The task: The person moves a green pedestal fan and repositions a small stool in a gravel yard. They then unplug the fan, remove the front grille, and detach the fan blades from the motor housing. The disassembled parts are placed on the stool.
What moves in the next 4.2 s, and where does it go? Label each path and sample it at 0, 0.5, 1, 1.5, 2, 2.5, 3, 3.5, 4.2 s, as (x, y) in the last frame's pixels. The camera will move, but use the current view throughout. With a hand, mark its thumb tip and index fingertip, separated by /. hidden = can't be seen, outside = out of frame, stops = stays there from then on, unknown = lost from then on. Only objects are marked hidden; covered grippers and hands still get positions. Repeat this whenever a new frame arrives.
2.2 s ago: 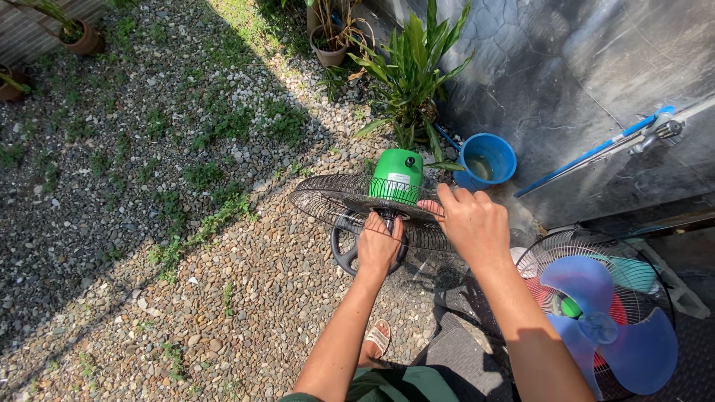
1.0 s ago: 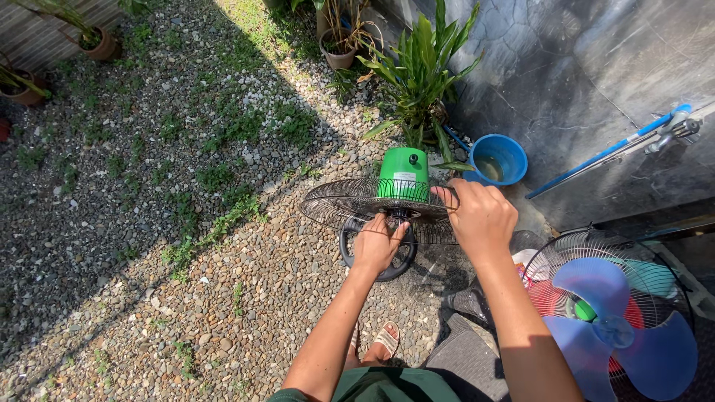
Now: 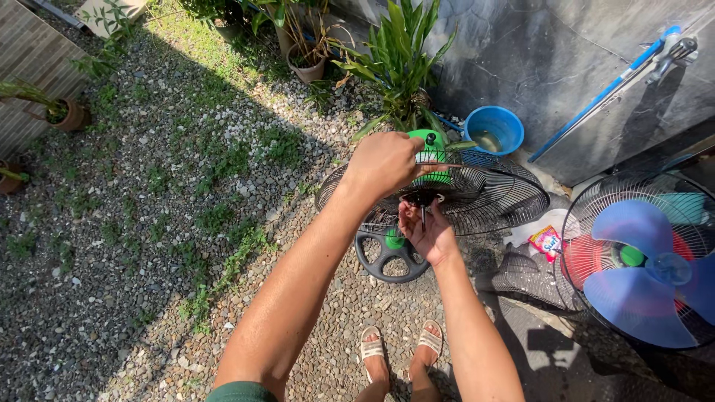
green pedestal fan: (429, 156) (420, 156) (413, 163) (400, 178) (418, 178) (422, 178) (422, 182) (420, 184) (414, 186)
black wire rear fan grille: (430, 194) (430, 191) (421, 197) (407, 214) (415, 216) (417, 213) (417, 216) (415, 217) (409, 219)
black grille lock nut: (421, 200) (417, 198) (412, 205) (403, 220) (408, 219) (413, 218) (412, 221) (411, 224) (407, 228)
left hand: (438, 171)/(409, 152) (424, 175)/(397, 161) (406, 185)/(397, 156) (414, 235)/(407, 228) (423, 226)/(415, 223) (423, 228)/(417, 217) (427, 227)/(408, 221) (422, 233)/(416, 230) (416, 230)/(403, 229)
right hand: (435, 199)/(406, 201) (427, 197)/(404, 202) (423, 205)/(405, 212) (422, 242)/(416, 230) (472, 233)/(465, 189) (478, 215)/(470, 187) (483, 222)/(473, 191) (482, 232)/(473, 197) (466, 227)/(460, 195)

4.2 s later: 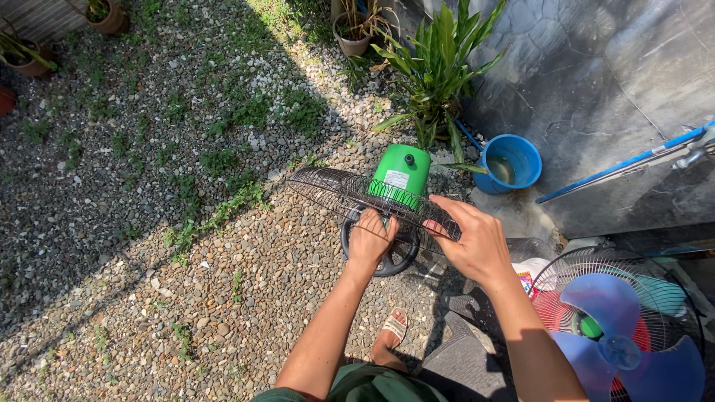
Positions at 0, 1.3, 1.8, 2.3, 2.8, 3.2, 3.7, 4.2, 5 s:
black wire rear fan grille: (385, 207) (383, 204) (382, 208) (389, 211) (394, 221) (390, 222) (393, 220) (400, 214) (388, 216)
left hand: (394, 221)/(382, 216) (386, 222)/(379, 212) (386, 221)/(374, 216) (391, 222)/(381, 223) (384, 236)/(387, 221) (382, 232)/(378, 211) (393, 225)/(399, 217) (388, 232)/(386, 213) (386, 223)/(388, 220)
right hand: (427, 227)/(433, 196) (429, 212)/(442, 190) (403, 236)/(396, 233) (396, 233)/(398, 226) (402, 239)/(405, 236) (389, 240)/(393, 234) (379, 246)/(385, 223) (404, 243)/(410, 225) (380, 230)/(384, 224)

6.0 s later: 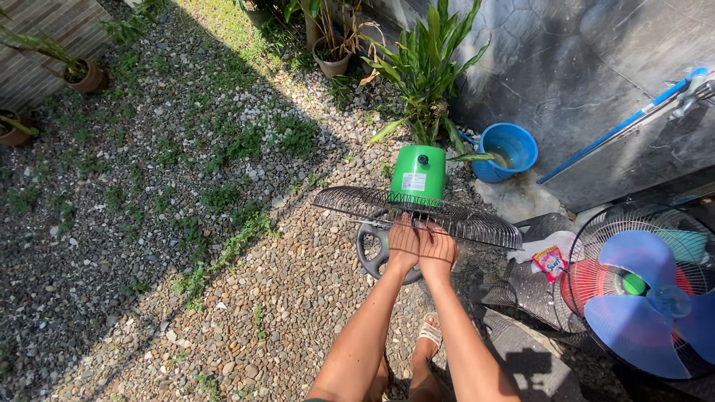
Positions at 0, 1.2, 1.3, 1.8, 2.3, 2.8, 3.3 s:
green pedestal fan: (418, 175) (419, 177) (415, 175) (416, 181) (410, 179) (402, 157) (405, 159)
black wire rear fan grille: (416, 214) (417, 217) (413, 214) (416, 218) (409, 217) (395, 186) (403, 185)
black grille lock nut: (414, 219) (414, 221) (411, 217) (413, 223) (405, 222) (399, 189) (401, 187)
left hand: (419, 230)/(406, 213) (417, 228)/(408, 217) (405, 220)/(411, 219) (416, 235)/(411, 220) (399, 218)/(405, 227) (418, 195)/(402, 203) (404, 184)/(392, 197)
right hand: (425, 231)/(431, 224) (426, 236)/(426, 225) (418, 238)/(416, 228) (422, 235)/(421, 228) (409, 267)/(409, 251) (430, 161)/(446, 158) (447, 130)/(459, 137)

